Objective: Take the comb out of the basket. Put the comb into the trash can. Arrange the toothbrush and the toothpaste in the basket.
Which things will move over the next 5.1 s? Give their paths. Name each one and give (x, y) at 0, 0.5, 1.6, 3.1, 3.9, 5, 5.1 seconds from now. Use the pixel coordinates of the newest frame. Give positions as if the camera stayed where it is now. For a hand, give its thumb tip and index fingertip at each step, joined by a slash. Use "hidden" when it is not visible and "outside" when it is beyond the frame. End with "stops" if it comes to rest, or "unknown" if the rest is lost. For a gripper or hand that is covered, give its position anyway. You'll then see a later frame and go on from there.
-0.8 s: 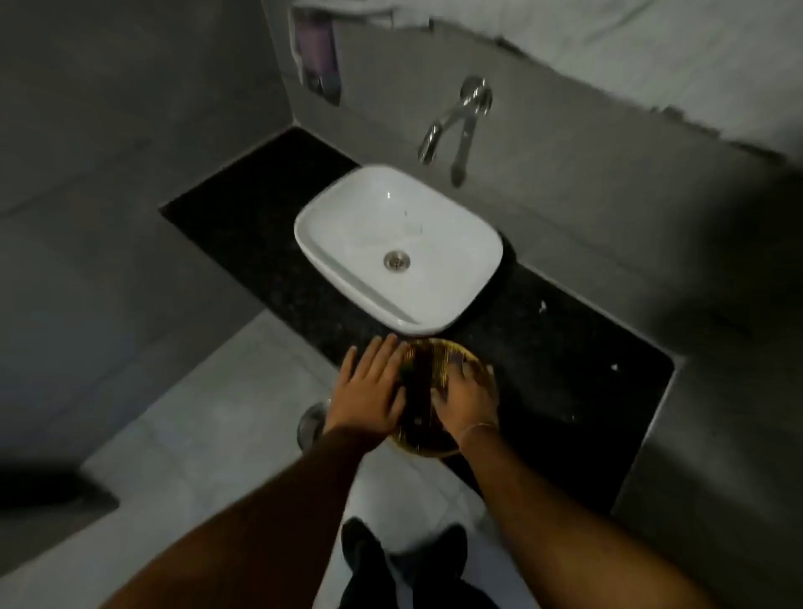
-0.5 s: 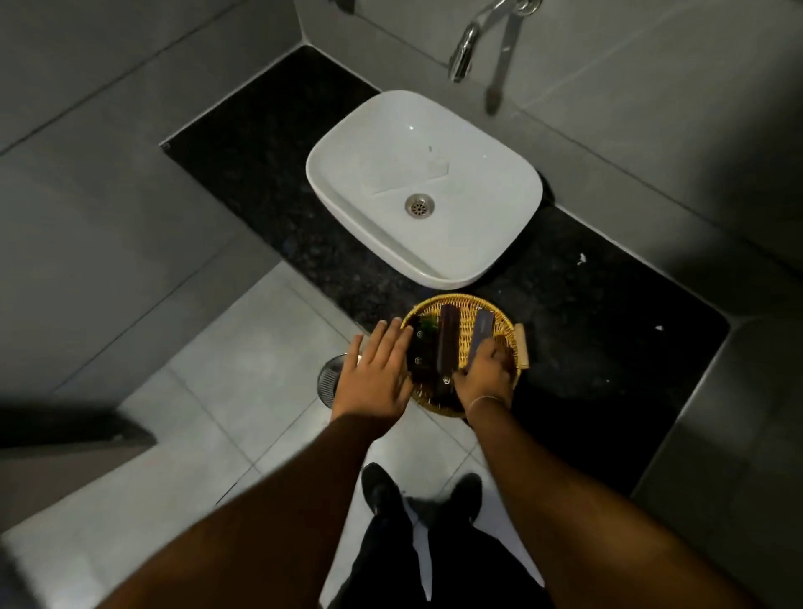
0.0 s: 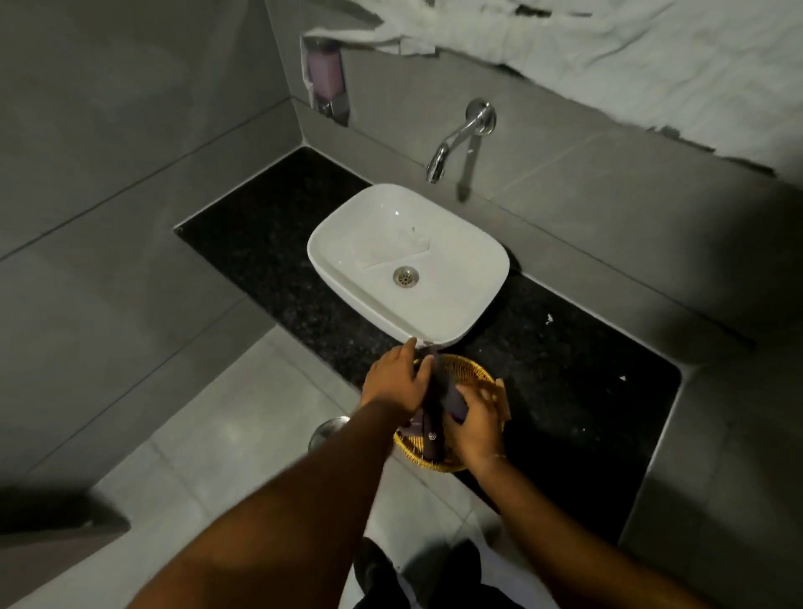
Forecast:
slim dark gray-purple box: (448, 392) (459, 382) (465, 342) (436, 296) (325, 427) hidden hidden
white toothbrush: hidden hidden hidden (494, 379) (463, 401) (475, 427) (479, 431)
left hand: (430, 356)/(414, 338) (423, 327)/(432, 343) (479, 347)/(472, 355) (417, 273)/(390, 234) (315, 450)/(324, 446) (461, 412)/(462, 380) (468, 413)/(467, 405)
right hand: (441, 415)/(450, 391) (464, 414)/(469, 381) (496, 322)/(486, 326) (508, 386)/(502, 417) (477, 405)/(468, 411) (481, 405)/(487, 428) (486, 406)/(488, 427)

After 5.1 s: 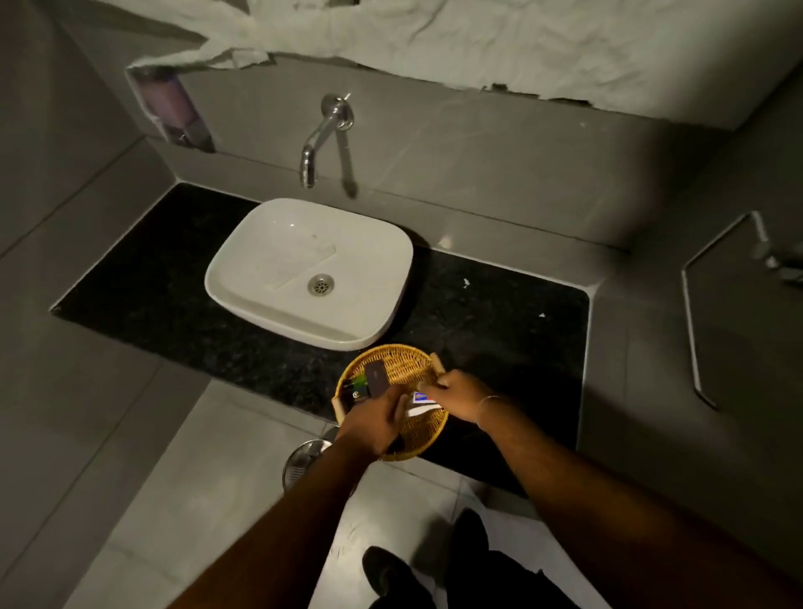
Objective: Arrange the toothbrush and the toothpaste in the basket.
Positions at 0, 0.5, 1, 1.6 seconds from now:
white toothbrush: (422, 409) (409, 409) (392, 382) (404, 385)
small toothpaste tube: (424, 398) (435, 381) (424, 397) (420, 397)
left hand: (405, 396)/(405, 388) (396, 412)/(404, 426) (388, 390)/(395, 399) (405, 394)/(406, 401)
right hand: (421, 384)/(431, 402) (431, 377)/(429, 391) (429, 388)/(430, 400) (425, 405)/(430, 409)

